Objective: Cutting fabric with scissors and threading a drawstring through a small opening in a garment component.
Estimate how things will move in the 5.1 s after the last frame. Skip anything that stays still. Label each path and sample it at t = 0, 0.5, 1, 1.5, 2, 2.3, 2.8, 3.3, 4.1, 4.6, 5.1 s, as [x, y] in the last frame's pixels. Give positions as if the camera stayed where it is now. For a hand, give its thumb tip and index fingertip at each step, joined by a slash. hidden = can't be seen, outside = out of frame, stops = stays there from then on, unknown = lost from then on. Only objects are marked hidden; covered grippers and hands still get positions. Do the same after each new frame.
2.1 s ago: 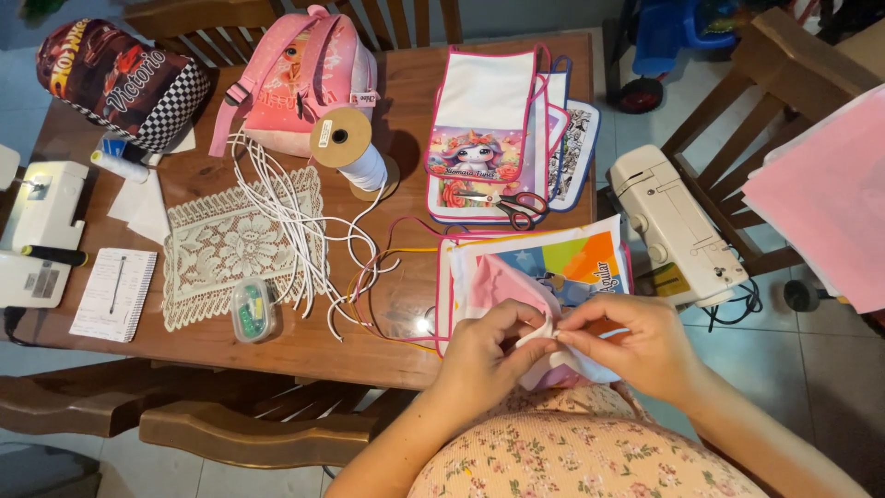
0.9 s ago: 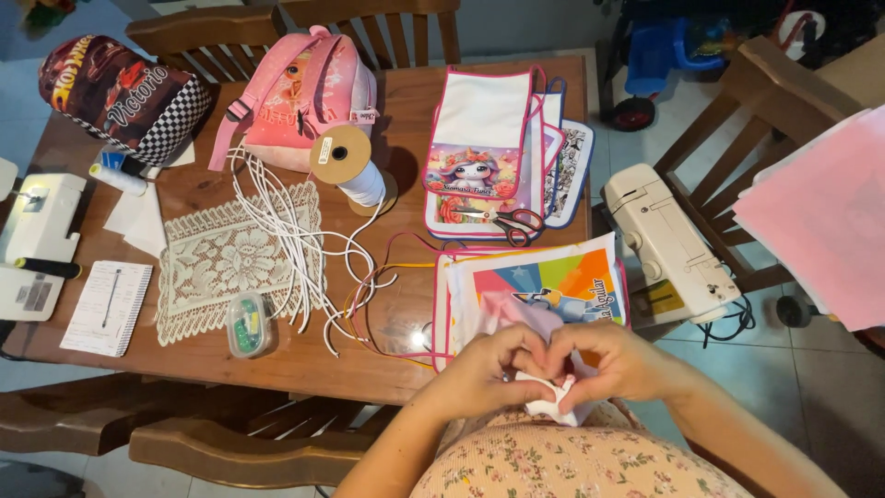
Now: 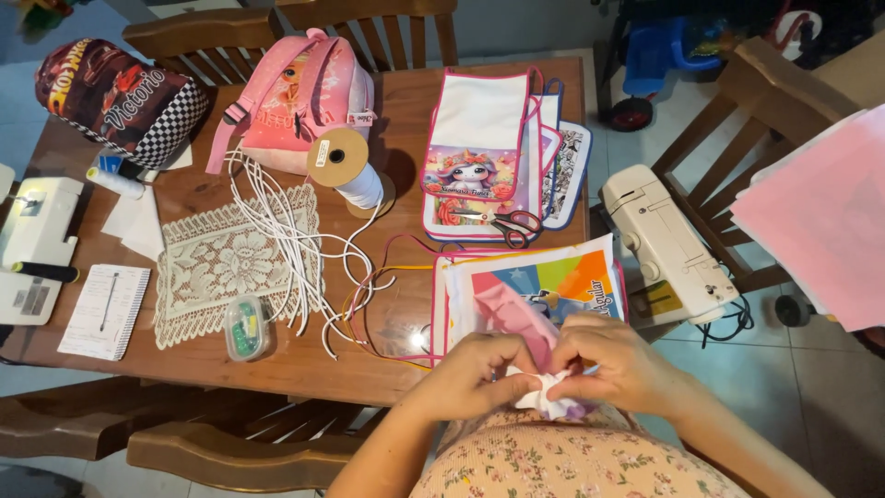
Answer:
pink and white unicorn-print drawstring bag: [528, 339] [537, 327] [518, 334] [521, 328] [523, 339] [525, 336] [527, 342] [536, 346] [551, 310] [521, 378] [522, 361]
white drawstring cord: hidden hidden hidden hidden hidden hidden hidden hidden hidden [585, 283] [568, 295]
left hand: [537, 380]/[528, 383] [507, 354]/[502, 358] [537, 399]/[513, 362] [522, 370]/[518, 361] [528, 411]/[516, 365] [522, 378]/[512, 375] [526, 376]/[518, 366] [523, 376]/[517, 362] [544, 348]/[536, 341] [539, 379]/[536, 341] [525, 352]/[518, 347]
right hand: [548, 394]/[557, 375] [583, 343]/[574, 321] [539, 391]/[522, 377] [541, 362]/[535, 354] [538, 404]/[519, 390] [546, 376]/[534, 366] [553, 371]/[538, 360] [548, 370]/[528, 360] [567, 340]/[546, 323] [545, 369]/[536, 362] [557, 341]/[557, 331]

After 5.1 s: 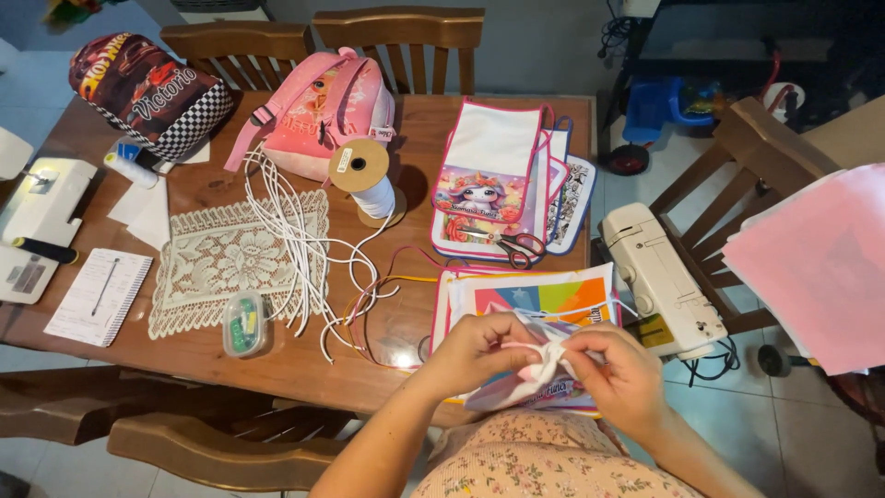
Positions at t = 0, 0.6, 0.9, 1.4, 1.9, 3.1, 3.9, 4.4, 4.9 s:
left hand: [537, 361]/[530, 356] [541, 389]/[529, 353] [538, 392]/[553, 342] [533, 381]/[542, 355] [535, 366]/[523, 372] [527, 376]/[529, 363] [523, 371]/[521, 367] [519, 391]/[518, 357] [521, 374]/[514, 373]
right hand: [567, 354]/[568, 344] [550, 381]/[546, 372] [552, 380]/[535, 369] [555, 377]/[532, 367] [568, 368]/[551, 352] [550, 364]/[540, 358] [563, 369]/[546, 365] [549, 389]/[527, 371] [552, 370]/[543, 361]

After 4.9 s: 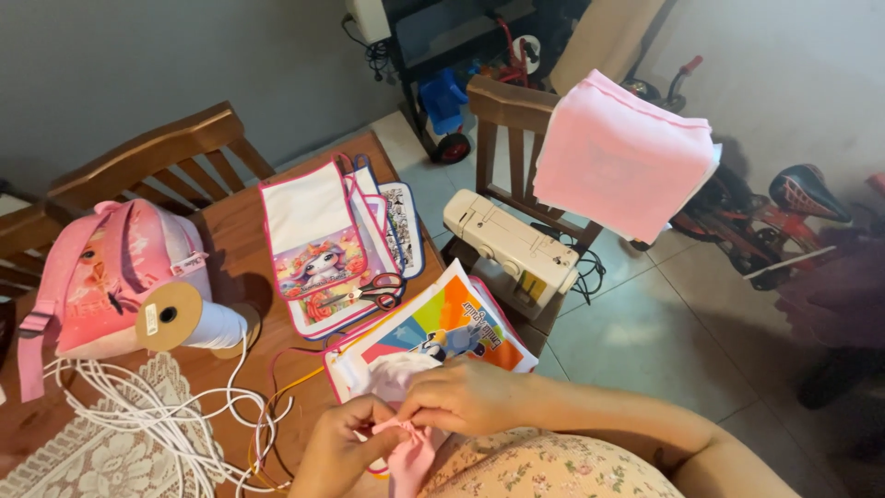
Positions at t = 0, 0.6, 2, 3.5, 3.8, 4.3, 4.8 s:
pink and white unicorn-print drawstring bag: [407, 426] [393, 388] [394, 415] [402, 354] [371, 408] [391, 395] [396, 396]
left hand: [404, 430]/[398, 434] [346, 453]/[342, 453] [405, 443]/[391, 417] [301, 442]/[303, 453] [371, 394]/[374, 399] [401, 389]/[394, 373] [404, 401]/[400, 380]
right hand: [413, 418]/[404, 414] [436, 331]/[433, 318] [413, 432]/[396, 430] [465, 235]/[454, 249] [399, 386]/[390, 382] [409, 367]/[399, 368] [417, 382]/[407, 389]

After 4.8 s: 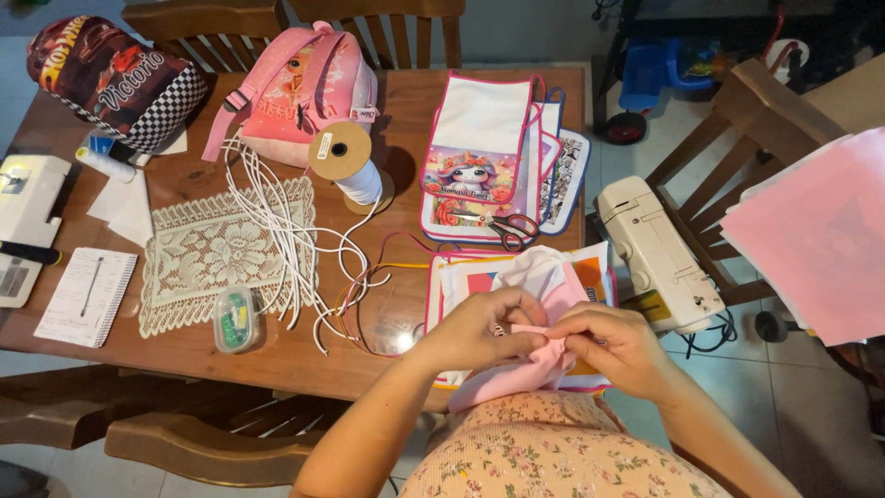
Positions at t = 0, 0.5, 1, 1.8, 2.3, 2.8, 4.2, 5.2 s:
pink and white unicorn-print drawstring bag: [532, 336] [540, 338] [545, 338] [552, 333] [570, 305] [570, 306] [532, 243] [532, 243]
white drawstring cord: hidden hidden [528, 357] [553, 315] [441, 285] [437, 279] [493, 333] [499, 332]
left hand: [537, 344]/[539, 323] [548, 357]/[545, 321] [544, 327]/[548, 325] [555, 332]/[557, 325] [426, 292]/[427, 294] [418, 282]/[420, 283] [495, 338]/[495, 345] [496, 339]/[499, 339]
right hand: [564, 337]/[550, 337] [564, 352]/[544, 336] [585, 337]/[574, 324] [584, 332]/[583, 320] [642, 330]/[665, 316] [680, 305]/[688, 300] [500, 343]/[500, 337] [506, 340]/[504, 331]

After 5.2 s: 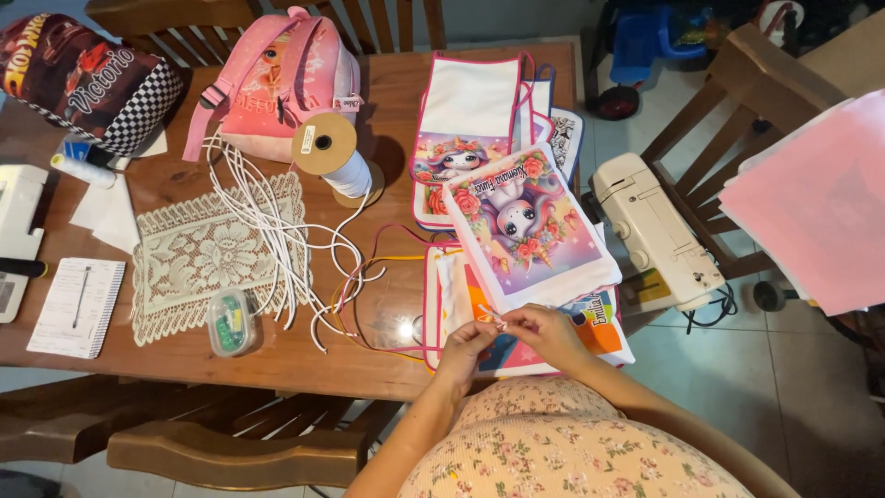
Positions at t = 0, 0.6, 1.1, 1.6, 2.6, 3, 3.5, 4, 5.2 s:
pink and white unicorn-print drawstring bag: [528, 228] [528, 228] [528, 228] [528, 228] [530, 233] [521, 283] [520, 289] [507, 286] [502, 316]
white drawstring cord: [498, 322] [500, 328] [512, 325] [519, 320] [545, 316] [592, 304] [600, 316] [577, 331] [537, 329]
left hand: [495, 329]/[498, 328] [475, 326]/[474, 327] [508, 311]/[498, 313] [518, 314]/[525, 298] [545, 325]/[537, 314] [570, 315]/[584, 308] [577, 338]/[590, 325] [562, 337]/[568, 338] [546, 340]/[545, 339]
right hand: [505, 330]/[503, 321] [517, 324]/[518, 318] [517, 329]/[518, 318] [522, 323]/[521, 315] [549, 314]/[548, 310] [615, 307]/[610, 295] [634, 315]/[635, 303] [620, 338]/[607, 311] [554, 335]/[547, 318]

